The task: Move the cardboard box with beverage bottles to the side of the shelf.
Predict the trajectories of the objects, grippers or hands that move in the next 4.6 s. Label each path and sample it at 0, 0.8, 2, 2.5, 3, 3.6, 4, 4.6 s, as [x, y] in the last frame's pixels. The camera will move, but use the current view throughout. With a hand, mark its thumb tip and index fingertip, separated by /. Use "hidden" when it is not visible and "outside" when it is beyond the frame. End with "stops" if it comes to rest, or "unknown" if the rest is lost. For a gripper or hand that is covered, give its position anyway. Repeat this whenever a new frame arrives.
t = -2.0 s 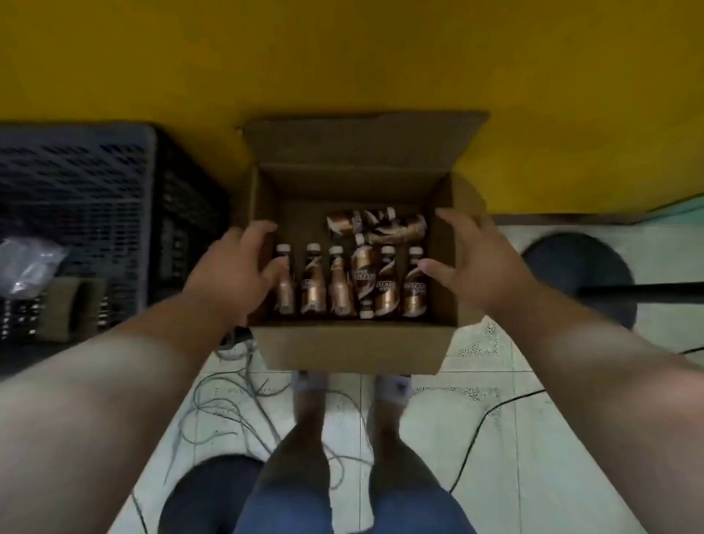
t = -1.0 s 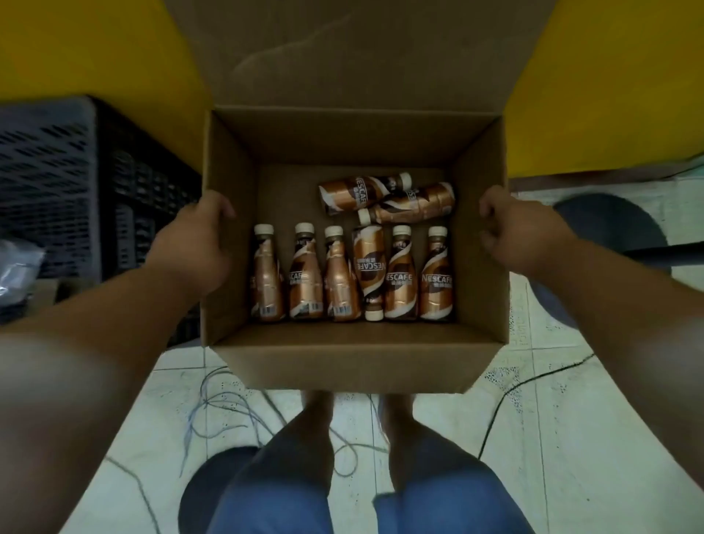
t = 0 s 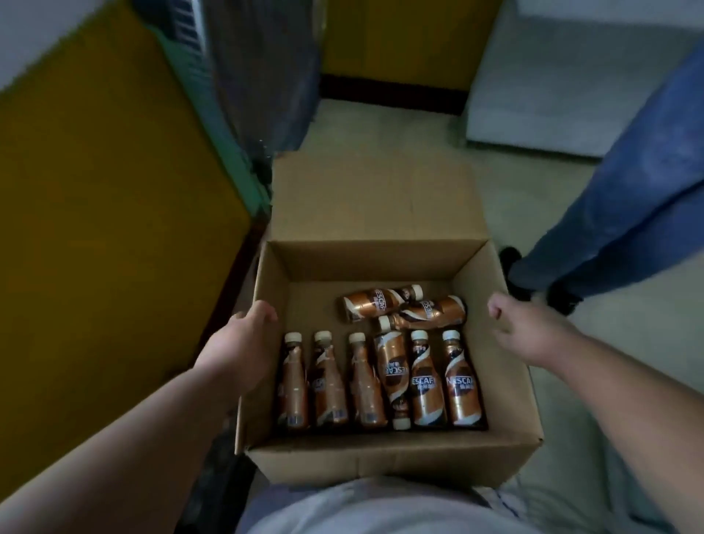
open cardboard box: [383, 341] [698, 277] outside outside outside outside outside outside
left hand: [253, 348]/[272, 310] [621, 178]/[648, 179] outside outside outside outside outside outside
right hand: [497, 333]/[499, 320] outside outside outside outside outside outside outside

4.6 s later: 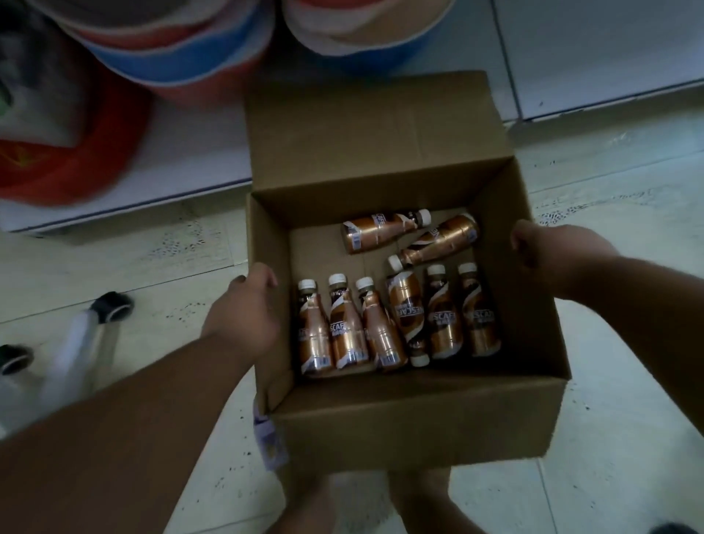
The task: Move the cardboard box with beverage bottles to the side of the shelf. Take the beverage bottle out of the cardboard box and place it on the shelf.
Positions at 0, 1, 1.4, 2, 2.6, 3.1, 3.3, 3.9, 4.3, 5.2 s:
open cardboard box: [401, 286] [387, 262] stops
brown Nescafe bottle: [383, 230] [383, 230] [406, 214] [398, 215] [317, 80] hidden hidden outside outside hidden
brown Nescafe bottle: [438, 241] [438, 241] [451, 233] [460, 231] [327, 138] hidden hidden hidden hidden hidden
left hand: [266, 311]/[272, 282] [341, 233]/[361, 220] [372, 215]/[393, 198] [363, 237]/[377, 195] [10, 14]/outside unknown
right hand: [524, 261]/[522, 248] [418, 257]/[433, 229] [394, 236]/[408, 214] [404, 216]/[421, 206] unknown

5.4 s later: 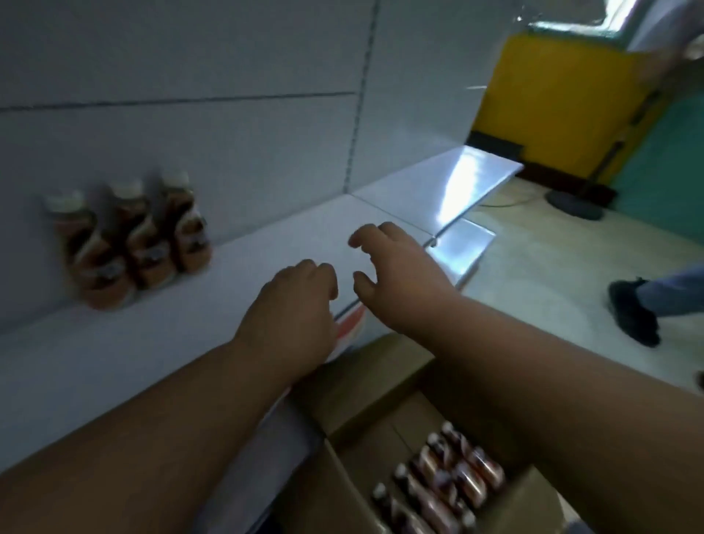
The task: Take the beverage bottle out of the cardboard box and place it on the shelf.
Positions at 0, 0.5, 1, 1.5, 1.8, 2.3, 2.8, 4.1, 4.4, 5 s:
brown Nescafe bottle: [398, 513] [398, 513] [398, 513] [398, 513] [398, 513] [398, 513] [398, 513] [398, 513] outside [405, 484]
brown Nescafe bottle: [427, 501] [427, 501] [411, 529] [411, 409] [398, 268] [204, 191] [213, 208] hidden hidden hidden
brown Nescafe bottle: [427, 500] [427, 500] [415, 508] [440, 390] [459, 277] [259, 198] [244, 202] hidden hidden hidden
brown Nescafe bottle: [443, 482] [443, 482] [443, 482] [443, 482] [443, 482] [443, 482] [443, 482] [443, 482] [419, 481] [420, 456]
left hand: [336, 311]/[335, 294] [417, 445]/[422, 428] [389, 510]/[385, 500] [412, 410]/[406, 380] [389, 227]/[392, 210] [214, 168]/[221, 156] [221, 162]/[219, 160] [428, 468]/[426, 457] [399, 520]/[401, 503] [399, 500]/[388, 469]
right hand: [352, 270]/[348, 235] [432, 437]/[428, 420] [398, 490]/[387, 463] [441, 382]/[445, 360] [443, 238]/[456, 211] [259, 160]/[275, 152] [235, 159]/[232, 150] [459, 462]/[452, 448] [444, 513]/[440, 497] [420, 461]/[435, 460]

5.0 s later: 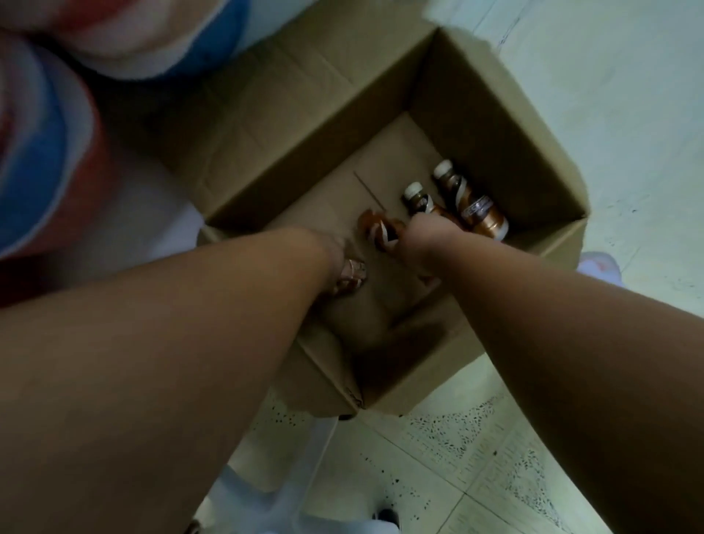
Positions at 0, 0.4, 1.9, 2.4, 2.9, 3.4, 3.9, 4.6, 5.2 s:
brown Nescafe bottle: [348, 275] [202, 155] hidden hidden hidden hidden hidden hidden hidden
brown Nescafe bottle: [384, 231] outside hidden hidden hidden hidden hidden hidden hidden
brown Nescafe bottle: [424, 205] [424, 205] [424, 205] [424, 205] [444, 227] [443, 242] [397, 217] [408, 166] hidden
brown Nescafe bottle: [473, 204] [473, 204] [473, 204] [473, 204] [459, 170] hidden hidden [533, 141] hidden
left hand: [339, 291]/[336, 248] [230, 91]/[217, 40] unknown
right hand: [378, 241]/[408, 232] [361, 7]/outside unknown

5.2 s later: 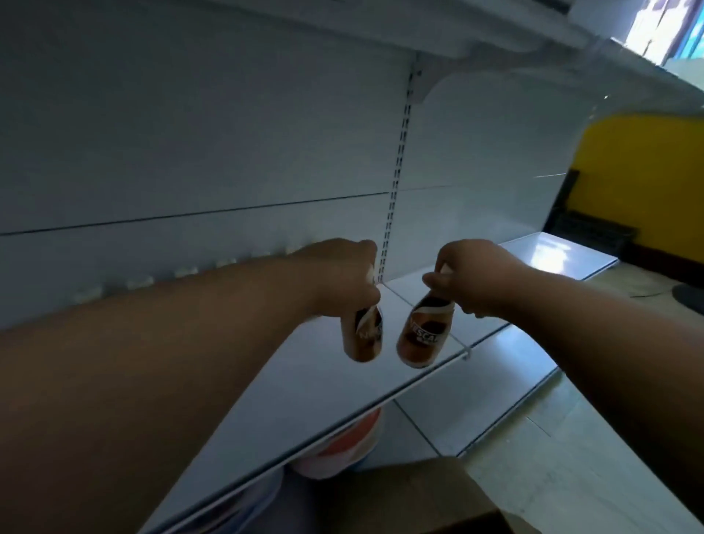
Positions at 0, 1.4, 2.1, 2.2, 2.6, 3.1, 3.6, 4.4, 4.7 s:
brown Nescafe bottle: [163, 298] [163, 298] [119, 319] [123, 321] [129, 324] [134, 327] [152, 337] [175, 349] [175, 349]
brown Nescafe bottle: [195, 302] [195, 302] [179, 313] [180, 315] [184, 316] [190, 314] [202, 329] stops
brown Nescafe bottle: [362, 325] [346, 242] stops
brown Nescafe bottle: [427, 325] [366, 240] stops
left hand: [374, 286]/[369, 275] [213, 263]/[215, 246] [151, 286]/[155, 274] [153, 286]/[153, 274] [148, 285]/[154, 272] [150, 284]/[151, 269] [235, 265]/[230, 252] [232, 263]/[234, 257] [227, 264]/[229, 261]
right hand: [425, 275]/[442, 279] [269, 249]/[268, 236] [184, 274]/[187, 265] [183, 277]/[186, 263] [182, 280]/[178, 267] [186, 278]/[177, 263] [257, 259]/[253, 249] [247, 266]/[264, 255] [259, 270]/[264, 263]

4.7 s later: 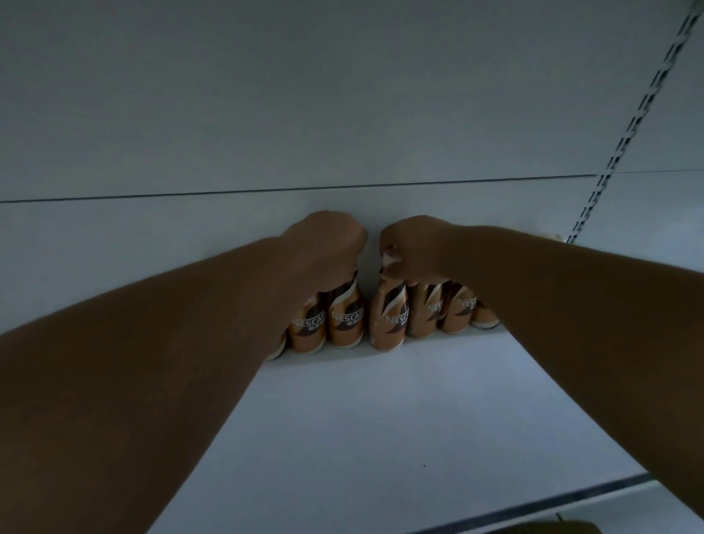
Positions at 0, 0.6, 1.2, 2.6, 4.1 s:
brown Nescafe bottle: [425, 308] [425, 308] [425, 308] [424, 299] [453, 310]
brown Nescafe bottle: [345, 309] [346, 308] [356, 333] stops
brown Nescafe bottle: [459, 309] [459, 309] [459, 309] [465, 294] [478, 298]
left hand: [348, 255]/[349, 249] [350, 255]/[355, 248] [411, 250]/[394, 236] [438, 247]/[443, 232] [479, 238]/[479, 214]
right hand: [384, 269]/[391, 259] [372, 259]/[382, 245] [441, 244]/[432, 229] [467, 247]/[458, 233] [512, 209]/[504, 203]

